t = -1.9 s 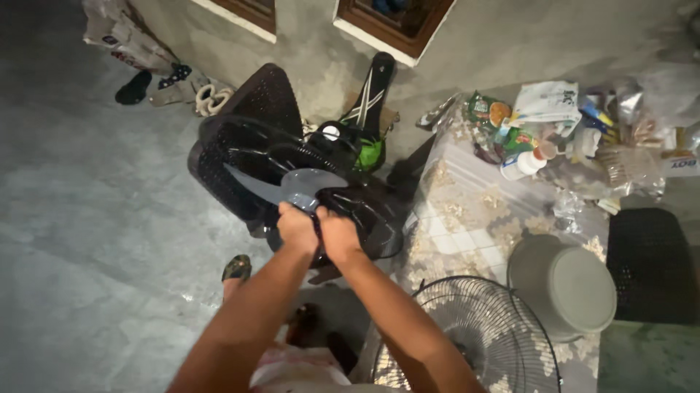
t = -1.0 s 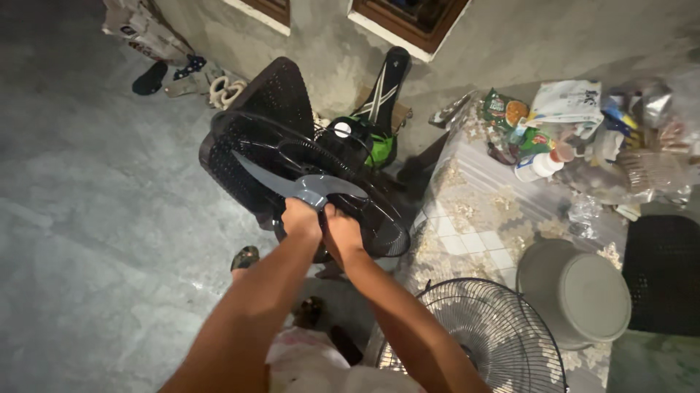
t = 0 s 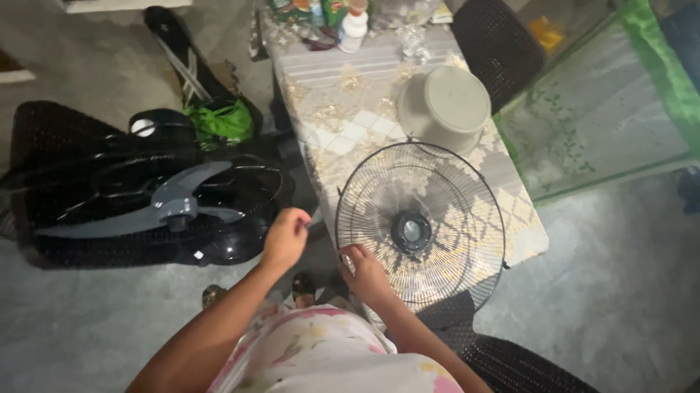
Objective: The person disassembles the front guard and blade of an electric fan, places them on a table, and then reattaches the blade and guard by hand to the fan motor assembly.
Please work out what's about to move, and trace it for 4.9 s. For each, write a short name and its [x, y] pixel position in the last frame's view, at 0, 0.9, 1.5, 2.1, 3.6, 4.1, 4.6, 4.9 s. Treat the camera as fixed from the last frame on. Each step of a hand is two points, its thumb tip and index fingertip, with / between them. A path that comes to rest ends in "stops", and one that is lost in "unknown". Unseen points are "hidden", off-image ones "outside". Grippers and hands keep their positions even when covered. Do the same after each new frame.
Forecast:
round black wire front fan guard: [416, 227] [423, 231] [453, 309] outside [2, 287] [29, 256] [47, 244] [47, 241]
left hand: [303, 227]/[306, 222] [224, 233]/[215, 235] [326, 263]/[332, 256] [197, 300]/[210, 282] [20, 270]/outside [29, 259]/outside [40, 257]/outside [37, 259]/outside
right hand: [341, 265]/[342, 251] [334, 267]/[351, 226] [452, 307]/[449, 293] [531, 392]/[518, 390] [284, 194]/[251, 203] [289, 193]/[259, 207] [287, 190]/[261, 201] [284, 187]/[259, 199]

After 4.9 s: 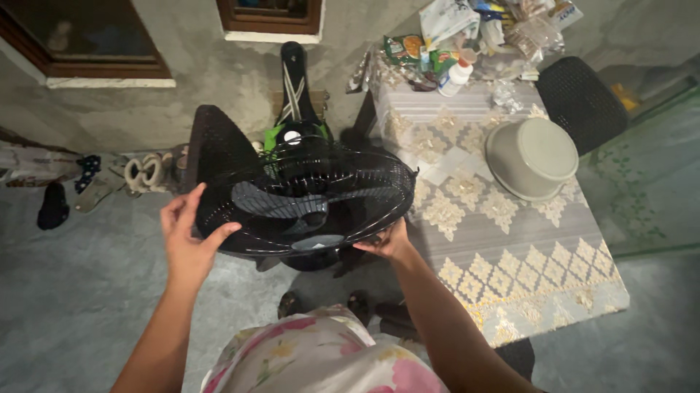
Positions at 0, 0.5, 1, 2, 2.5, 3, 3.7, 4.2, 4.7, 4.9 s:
round black wire front fan guard: [310, 210] [307, 215] [302, 215] [305, 213] [303, 213] [311, 211] [326, 198] [342, 200] [331, 206] [334, 205]
left hand: [239, 228]/[203, 188] [235, 225]/[196, 188] [234, 225]/[176, 188] [176, 197]/[190, 196] [180, 191]/[200, 188] [260, 162]/[257, 148] [376, 200]/[364, 143] [389, 190]/[374, 139] [411, 212]/[410, 168] [413, 210]/[410, 170]
right hand: [396, 204]/[368, 211] [425, 201]/[411, 195] [422, 184]/[407, 177] [421, 176]/[410, 173] [421, 180]/[411, 175] [426, 172]/[401, 167] [415, 178]/[396, 176] [422, 187]/[417, 171] [430, 191]/[432, 184] [433, 187]/[433, 184]

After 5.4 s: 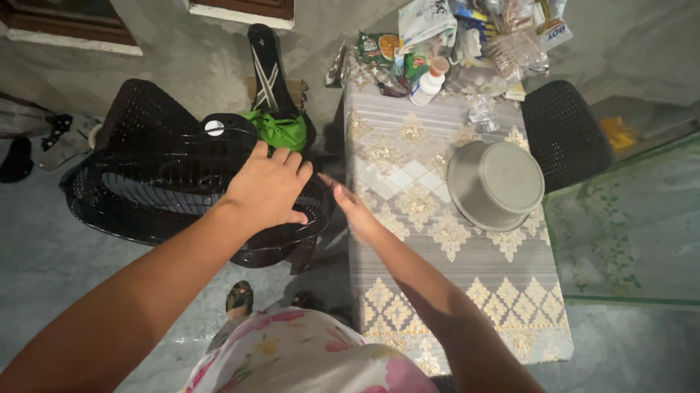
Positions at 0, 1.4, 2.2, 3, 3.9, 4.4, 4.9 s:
round black wire front fan guard: [197, 212] [194, 214] [208, 218] [221, 196] [237, 191] [253, 190] [254, 179]
left hand: [303, 223]/[307, 164] [48, 171]/[77, 166] [61, 206]/[76, 191] [165, 246]/[177, 236] [211, 248]/[191, 225] [203, 244]/[202, 235] [242, 237]/[251, 236]
right hand: [338, 185]/[321, 176] [326, 181]/[309, 180] [334, 225]/[333, 216] [317, 235]/[321, 224] [316, 224]/[321, 220] [283, 250]/[276, 227] [280, 249]/[272, 225]

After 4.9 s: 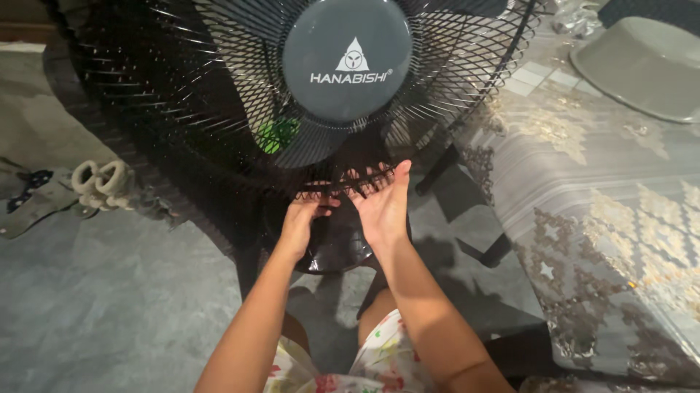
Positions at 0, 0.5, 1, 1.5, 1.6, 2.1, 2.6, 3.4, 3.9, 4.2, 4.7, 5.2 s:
round black wire front fan guard: [345, 60] [355, 61] [345, 67] [334, 59] [332, 70] [323, 52] [321, 58] outside outside [301, 5] outside outside
left hand: [320, 199]/[332, 198] [318, 194]/[327, 200] [240, 171]/[260, 147] [298, 163]/[319, 137] [306, 163]/[312, 137] [307, 161]/[323, 154] [273, 169]/[218, 137] outside outside unknown
right hand: [410, 166]/[373, 155] [412, 166]/[371, 152] [474, 146]/[428, 126] [545, 30]/[501, 16] [542, 31]/[498, 20] [554, 48]/[506, 25] [499, 73]/[445, 62] [483, 88]/[453, 74] [489, 71]/[455, 71] [490, 62]/[448, 62] outside [516, 38]/[497, 32]

